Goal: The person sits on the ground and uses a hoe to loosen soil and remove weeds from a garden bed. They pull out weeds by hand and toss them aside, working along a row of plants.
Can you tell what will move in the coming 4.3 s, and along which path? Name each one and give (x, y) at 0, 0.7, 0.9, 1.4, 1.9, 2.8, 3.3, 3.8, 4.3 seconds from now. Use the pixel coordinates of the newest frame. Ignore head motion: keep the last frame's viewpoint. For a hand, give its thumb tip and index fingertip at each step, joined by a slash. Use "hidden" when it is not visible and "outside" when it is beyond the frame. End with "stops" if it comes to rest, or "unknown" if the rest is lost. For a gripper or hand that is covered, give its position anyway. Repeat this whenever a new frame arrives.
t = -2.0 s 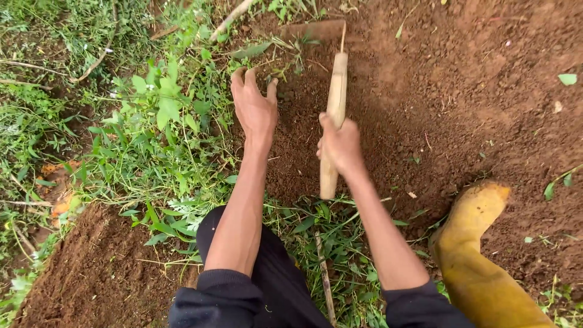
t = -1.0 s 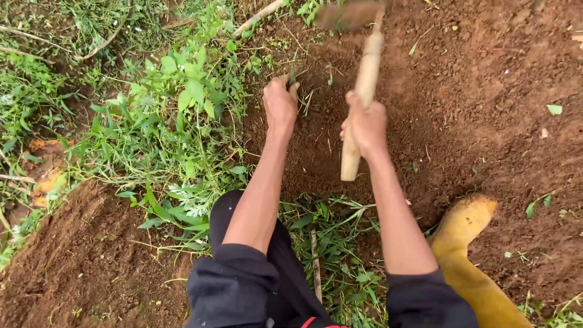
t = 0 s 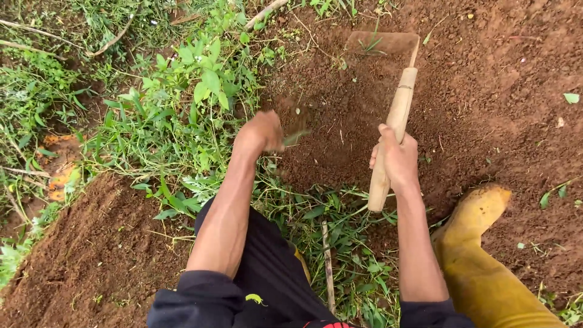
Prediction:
wooden-handled hand hoe: (402, 102) (378, 104) (331, 131) (292, 166) (355, 77) (310, 80) (296, 122) (281, 113) (308, 96)
broad-leaved weed plant: (208, 80) (208, 80) (208, 80) (208, 80) (208, 80) (208, 80) (211, 57) (214, 137) (208, 97)
left hand: (283, 144)/(280, 139) (300, 101)/(299, 98) (298, 110)/(299, 110) (254, 131)/(253, 131) (263, 102)/(250, 100) (267, 87)/(258, 88) (251, 77)/(243, 62) (245, 111)/(239, 114) (266, 90)/(259, 83)
right hand: (382, 126)/(376, 139) (355, 128)/(348, 137) (317, 152)/(313, 161) (284, 190)/(284, 198) (332, 100)/(332, 110) (296, 102)/(302, 112) (286, 143)/(291, 148) (271, 137)/(290, 138) (300, 119)/(305, 130)

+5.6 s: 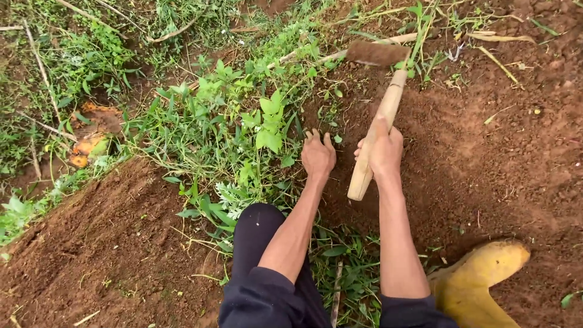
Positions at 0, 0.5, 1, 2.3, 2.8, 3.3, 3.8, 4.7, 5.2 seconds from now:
wooden-handled hand hoe: (390, 102) (350, 145) (382, 120) (483, 111) (505, 117) (473, 121) (438, 132) (438, 136) (445, 136)
broad-leaved weed plant: (271, 123) (266, 121) (244, 163) (262, 122) stops
long-bladed grass tuft: (421, 50) (421, 50) (421, 50) (421, 50) (421, 50) (396, 72) (410, 104) (367, 128) (367, 128)
left hand: (327, 135)/(315, 131) (297, 118)/(296, 120) (282, 143)/(275, 152) (392, 143)/(388, 142) (407, 117)/(411, 107) (388, 82)/(369, 86) (401, 110)/(387, 126) (424, 100)/(430, 74) (398, 102)/(398, 101)
right hand: (380, 120)/(369, 129) (342, 163)/(344, 168) (362, 138)/(356, 146) (473, 124)/(446, 128) (479, 140)/(458, 142) (448, 142)/(450, 140) (417, 151)/(417, 157) (413, 156)/(408, 164) (421, 162)/(421, 166)

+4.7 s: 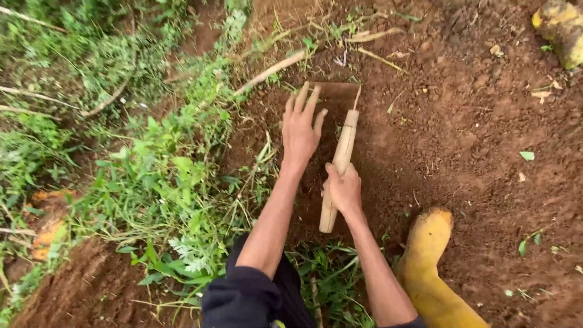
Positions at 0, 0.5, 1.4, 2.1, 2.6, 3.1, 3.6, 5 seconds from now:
wooden-handled hand hoe: (345, 142) (354, 139) (382, 114) (324, 159) (307, 140) (403, 131) (403, 161) (410, 124)
left hand: (322, 113)/(317, 90) (312, 116)/(312, 115) (300, 172)/(300, 166) (282, 120)/(282, 111) (280, 152)/(279, 151) (306, 159)/(300, 166) (336, 154)/(332, 169) (347, 145)/(349, 160)
right hand: (329, 167)/(330, 174) (339, 169)/(344, 172) (355, 139)/(359, 140) (316, 176)/(313, 186) (304, 157)/(305, 167) (382, 145)/(371, 155) (384, 181)/(369, 192) (391, 144)/(383, 153)

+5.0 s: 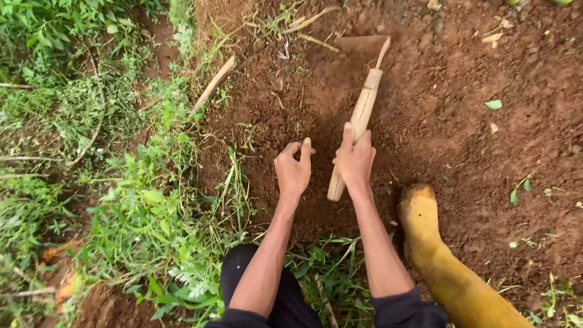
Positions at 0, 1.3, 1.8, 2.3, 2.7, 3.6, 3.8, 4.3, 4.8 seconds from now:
wooden-handled hand hoe: (364, 103) (304, 90) (312, 34) (314, 132) (312, 77) (306, 92) (286, 152) (257, 222) (252, 229)
straggly weed stem: (278, 22) (278, 22) (278, 22) (267, 89) (265, 22) (259, 35) (273, 71) (233, 116) (233, 116)
left hand: (306, 140)/(314, 154) (272, 165)/(268, 164) (268, 162)/(268, 160) (269, 156)/(272, 155) (267, 154)/(269, 151) (209, 166)/(216, 162) (207, 167)/(216, 164) (233, 162)/(237, 158) (227, 178)/(223, 178)
right hand: (349, 129)/(346, 138) (290, 127)/(297, 127) (301, 90)/(305, 99) (318, 184)/(317, 198) (309, 134)/(306, 140) (295, 146)/(294, 157) (286, 193)/(283, 208) (265, 255)/(270, 268) (302, 263)/(308, 244)

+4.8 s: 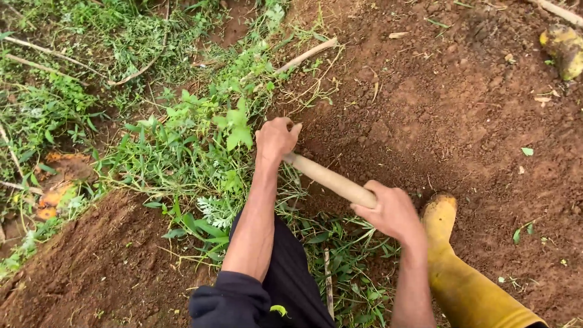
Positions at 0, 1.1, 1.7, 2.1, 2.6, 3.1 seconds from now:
wooden-handled hand hoe: (317, 172) (335, 155) (325, 167) (391, 117) (332, 167) (365, 172)
left hand: (300, 129)/(292, 130) (302, 115)/(296, 120) (303, 114)/(299, 120) (322, 125)/(316, 129) (345, 118)/(334, 123) (347, 164)/(349, 174)
right hand: (353, 211)/(361, 200) (332, 181)/(335, 184) (312, 188)/(309, 197) (362, 145)/(358, 152) (319, 191)/(317, 202) (365, 211)/(359, 217)

